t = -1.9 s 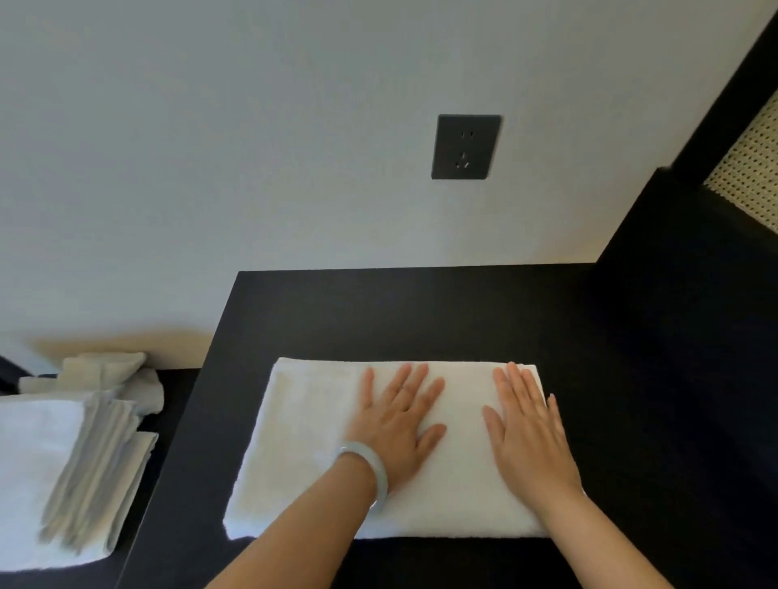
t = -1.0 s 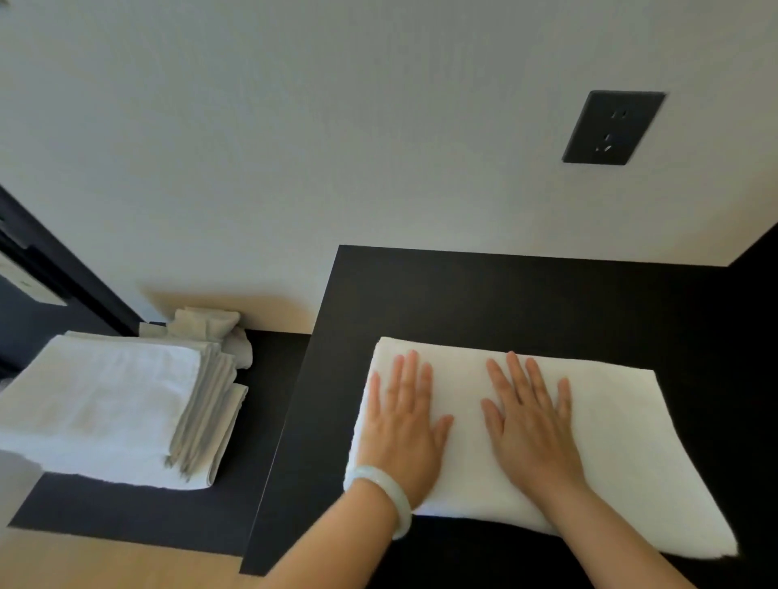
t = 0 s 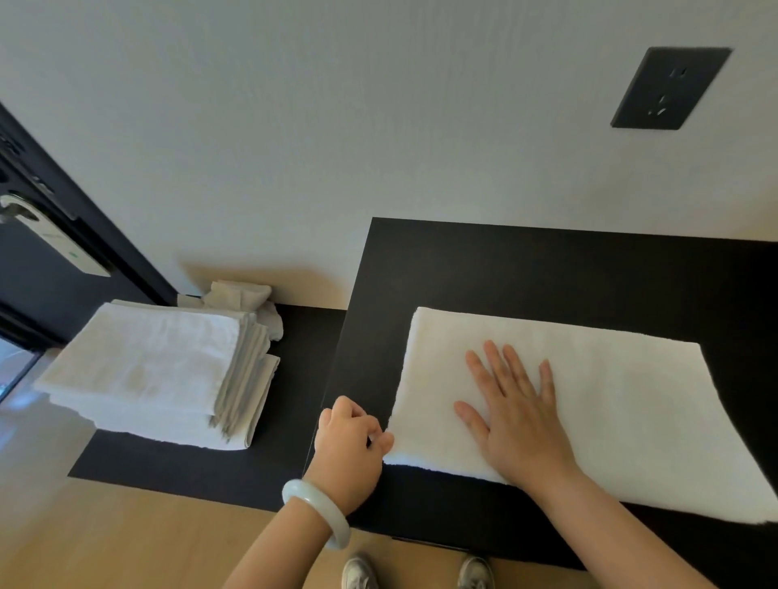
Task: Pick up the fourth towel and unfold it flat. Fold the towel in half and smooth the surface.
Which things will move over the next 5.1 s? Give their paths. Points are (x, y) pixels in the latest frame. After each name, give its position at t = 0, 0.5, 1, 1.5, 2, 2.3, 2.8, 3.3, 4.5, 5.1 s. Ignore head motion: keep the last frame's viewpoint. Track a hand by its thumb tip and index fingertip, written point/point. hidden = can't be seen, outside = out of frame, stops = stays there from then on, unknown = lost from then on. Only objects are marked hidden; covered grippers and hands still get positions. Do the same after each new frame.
folded white towel: (571, 413) (571, 413) (571, 413) (553, 410) (496, 396) (380, 406) (214, 398) (189, 386) (252, 392) (258, 401)
left hand: (391, 430)/(389, 437) (495, 405)/(489, 353) (551, 386)/(553, 339) (427, 367)/(393, 331) (373, 367)/(378, 369) (231, 401)/(241, 400) (62, 379)/(67, 378) (29, 353)/(46, 343) (72, 348)/(82, 343) (162, 322)/(169, 294)
right hand: (461, 403)/(475, 346) (529, 403)/(542, 355) (563, 372)/(559, 327) (684, 403)/(727, 373) (615, 364)/(617, 350) (458, 353)/(475, 335) (247, 357)/(264, 342) (197, 353)/(212, 338) (236, 347)/(231, 334) (167, 319)/(198, 293)

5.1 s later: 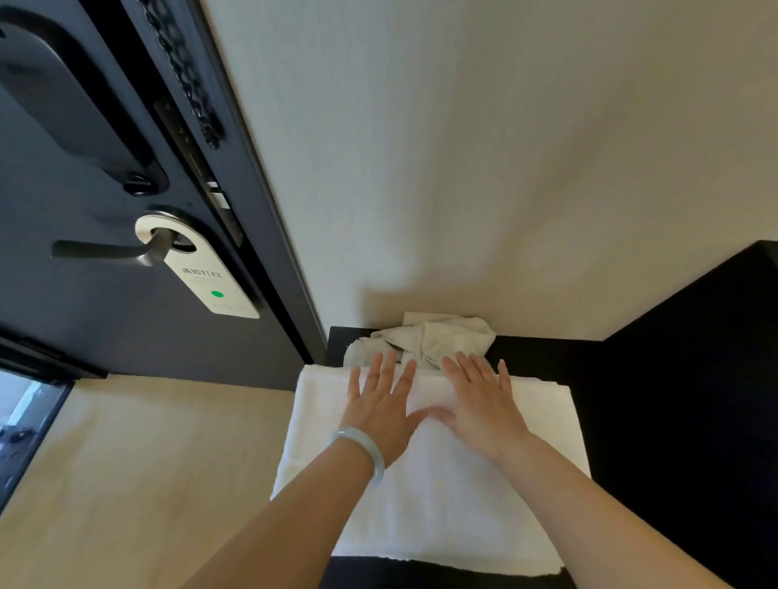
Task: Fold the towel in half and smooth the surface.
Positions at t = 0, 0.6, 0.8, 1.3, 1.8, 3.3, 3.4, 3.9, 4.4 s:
crumpled white towel with frayed edge: (425, 340) (424, 345) (423, 345) (439, 323) outside outside stops
left hand: (423, 404)/(407, 356) (420, 362)/(379, 326) (418, 359)/(388, 335) (428, 332)/(415, 303) outside/(777, 155) outside outside outside outside
right hand: (425, 398)/(445, 350) (419, 346)/(460, 326) (420, 349)/(451, 323) (442, 328)/(466, 295) outside outside outside outside unknown

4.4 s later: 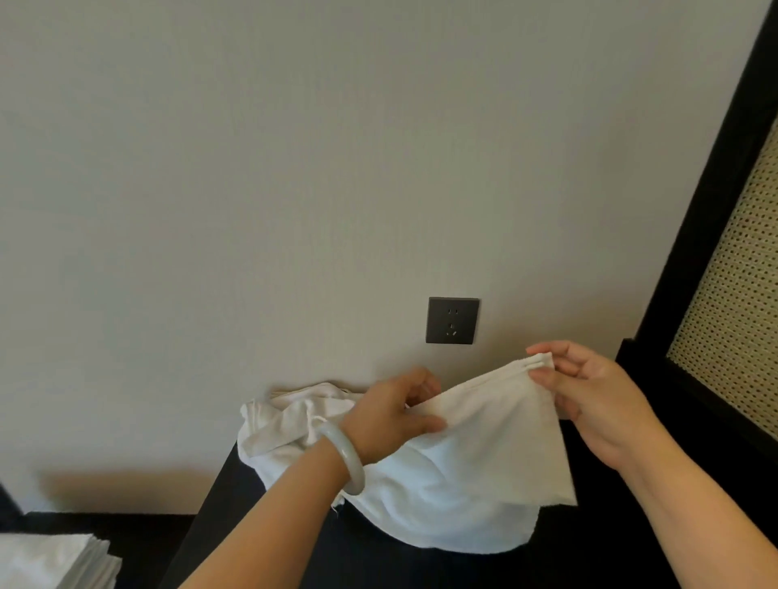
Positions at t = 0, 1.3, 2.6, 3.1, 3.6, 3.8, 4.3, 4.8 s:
white towel with a faint stain: (468, 461) (471, 489) (480, 414) (526, 391) (480, 583) outside outside outside
left hand: (442, 419)/(441, 404) (343, 381)/(356, 383) (340, 291)/(347, 288) (388, 344)/(383, 335) outside outside outside outside/(431, 559)
right hand: (532, 375)/(528, 353) (591, 399)/(592, 396) (668, 308)/(666, 303) (714, 355)/(714, 358) outside outside outside outside/(476, 543)

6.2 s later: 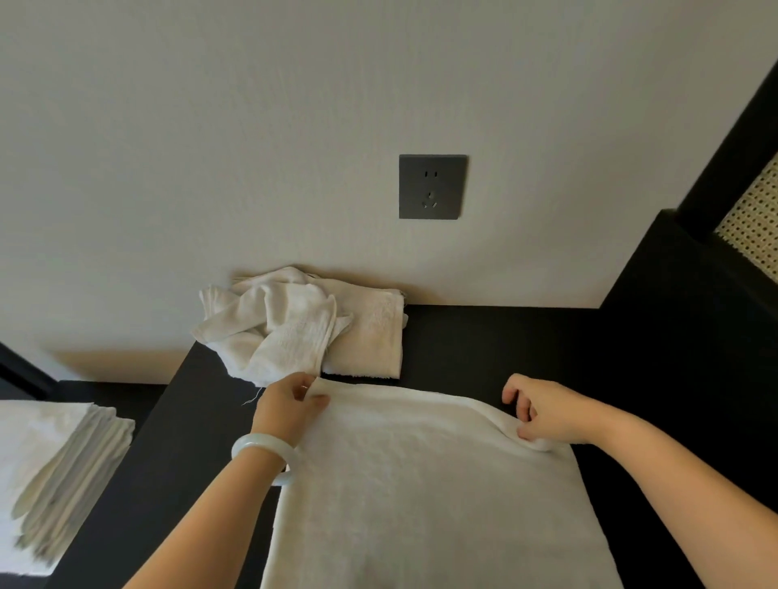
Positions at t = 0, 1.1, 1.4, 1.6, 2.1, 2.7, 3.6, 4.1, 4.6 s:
white towel with a faint stain: (438, 492) (441, 500) (441, 500) (441, 500) (441, 500) (440, 489) (445, 534) (423, 530) (405, 540)
left hand: (323, 395)/(325, 391) (342, 407)/(320, 368) (360, 484)/(346, 449) (333, 488)/(319, 425) outside/(281, 553) outside (251, 481)/(254, 501) (260, 473)/(258, 494) (258, 483)/(250, 495)
right hand: (513, 436)/(502, 412) (514, 393)/(526, 359) (491, 475)/(497, 420) (527, 466)/(548, 416) outside/(532, 561) outside (546, 458)/(535, 459) (531, 452)/(541, 440) (480, 507)/(497, 447)

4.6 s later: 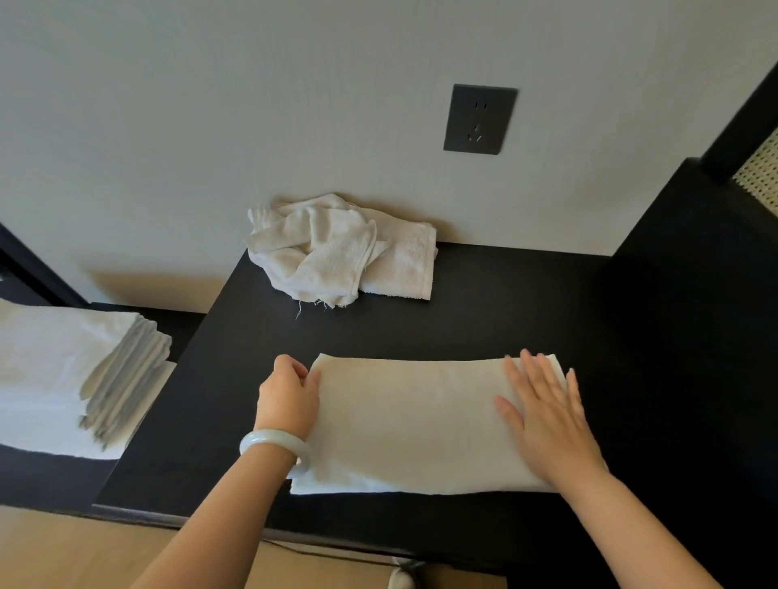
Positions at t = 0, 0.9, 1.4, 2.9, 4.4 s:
white towel with a faint stain: (432, 425) (442, 433) (442, 433) (309, 399) (57, 354)
left hand: (313, 366)/(306, 375) (295, 471)/(291, 434) (381, 415)/(362, 367) (213, 392)/(167, 362) outside
right hand: (503, 393)/(517, 352) (337, 452)/(346, 388) (467, 417)/(477, 371) (384, 389)/(419, 373) (69, 366)/(89, 356)

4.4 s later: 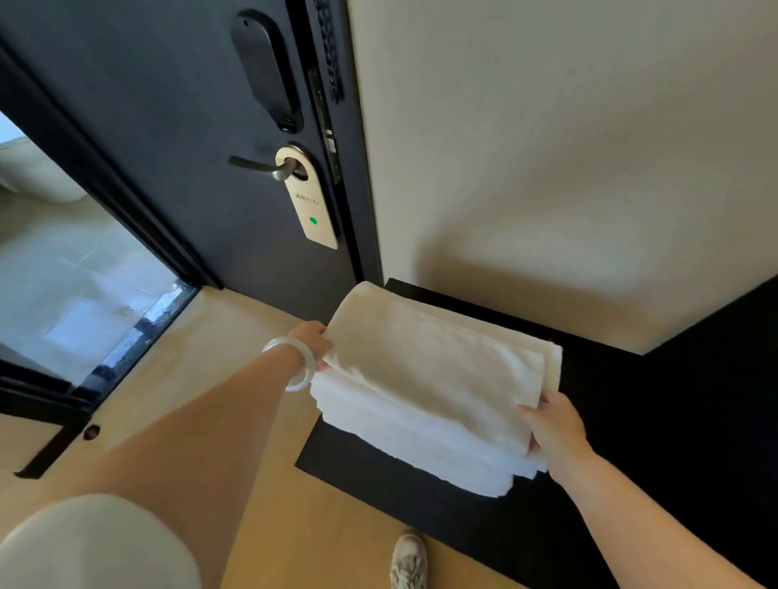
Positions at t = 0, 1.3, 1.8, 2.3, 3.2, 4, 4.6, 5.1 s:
white towel with a faint stain: (432, 362) (416, 339) stops
left hand: (325, 343)/(334, 340) (539, 354)/(528, 329) outside outside outside outside unknown
right hand: (512, 409)/(517, 394) (732, 383)/(746, 342) outside outside outside outside outside outside

